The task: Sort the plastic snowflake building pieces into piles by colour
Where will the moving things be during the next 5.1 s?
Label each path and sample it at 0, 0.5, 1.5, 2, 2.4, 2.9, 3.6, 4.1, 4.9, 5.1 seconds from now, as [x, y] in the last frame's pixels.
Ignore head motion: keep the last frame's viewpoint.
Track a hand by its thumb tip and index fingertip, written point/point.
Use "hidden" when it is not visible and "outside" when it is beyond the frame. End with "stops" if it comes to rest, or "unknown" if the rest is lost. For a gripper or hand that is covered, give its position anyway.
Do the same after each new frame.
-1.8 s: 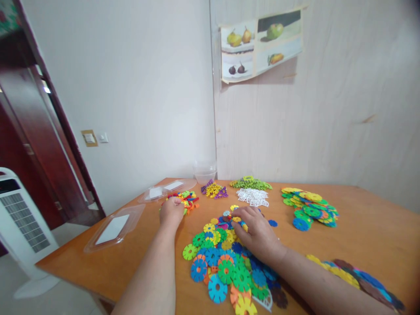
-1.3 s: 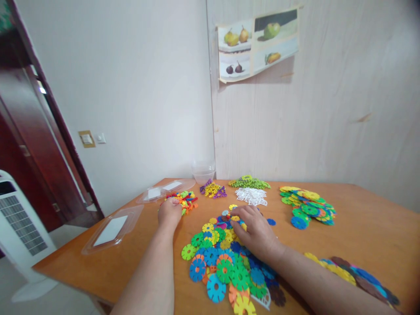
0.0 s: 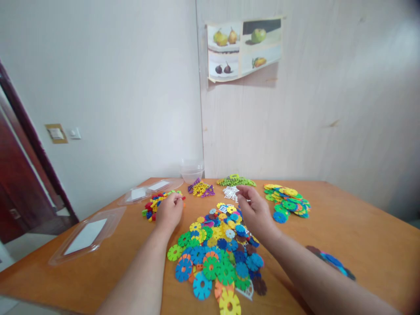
yellow snowflake piece: [221, 207] [221, 207] [221, 207] [221, 207] [221, 207] [221, 207] [221, 207] [224, 204] [230, 207] [233, 200]
left hand: [180, 200]/[182, 200] [202, 210]/[204, 207] [208, 211]/[211, 210] [206, 206]/[208, 207] [202, 204]/[202, 207] [196, 202]/[195, 203] [203, 204]/[200, 206] [224, 209]/[230, 203] [230, 207]/[229, 205] [234, 198]/[231, 198]
right hand: [239, 196]/[236, 189] [245, 207]/[244, 210] [235, 223]/[230, 223] [237, 210]/[234, 213] [264, 198]/[264, 204] [305, 216]/[315, 229] [297, 210]/[306, 224] [296, 208]/[302, 222] [299, 206]/[300, 219] [302, 204]/[303, 218]

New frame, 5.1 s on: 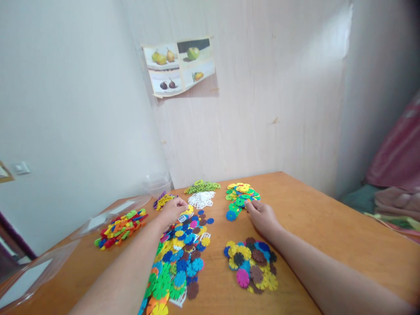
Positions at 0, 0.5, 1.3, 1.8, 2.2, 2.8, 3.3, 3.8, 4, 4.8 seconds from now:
yellow snowflake piece: [188, 210] [233, 208] [247, 211] stops
white lattice piece: hidden hidden hidden hidden [184, 215] [187, 202] hidden hidden hidden hidden
light blue snowflake piece: hidden hidden hidden hidden hidden hidden [186, 219] [186, 214] [203, 207] [247, 216]
left hand: [189, 208]/[187, 209] [228, 208]/[229, 207] [244, 219]/[250, 217] [191, 210]/[194, 210] [184, 219]/[180, 220] [189, 201]/[186, 202] [187, 218]/[185, 215] [187, 212]/[185, 211] [201, 205]/[201, 204] [235, 210]/[238, 209]

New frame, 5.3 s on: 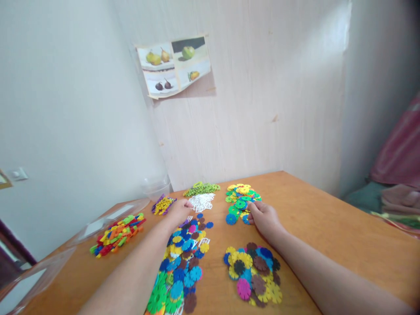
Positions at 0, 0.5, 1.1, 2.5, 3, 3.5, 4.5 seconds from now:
purple snowflake piece: hidden [184, 221] [184, 221] [247, 217] stops
yellow snowflake piece: hidden hidden hidden [181, 219] [181, 219] [181, 219] [205, 205]
left hand: [191, 211]/[193, 211] [180, 228]/[185, 222] [182, 227]/[183, 221] [235, 213]/[235, 209] [204, 206]/[204, 207] [179, 221]/[178, 219] [200, 205]/[201, 203]

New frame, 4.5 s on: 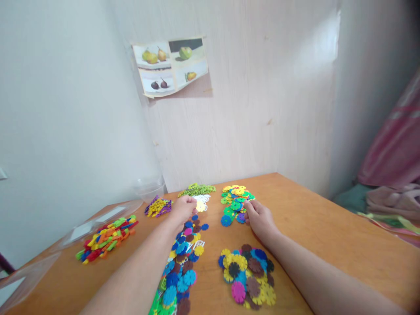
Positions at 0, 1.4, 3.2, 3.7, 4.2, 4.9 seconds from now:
yellow snowflake piece: [200, 207] [241, 218] stops
left hand: [196, 207]/[197, 205] [215, 212]/[217, 210] unknown

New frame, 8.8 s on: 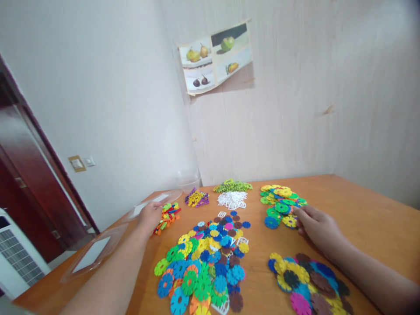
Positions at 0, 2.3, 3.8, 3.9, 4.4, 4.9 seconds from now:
left hand: [164, 207]/[163, 207] [189, 207]/[192, 207] [155, 210]/[156, 211] [153, 213]/[154, 214] [151, 241]/[154, 238] [162, 242]/[165, 250]

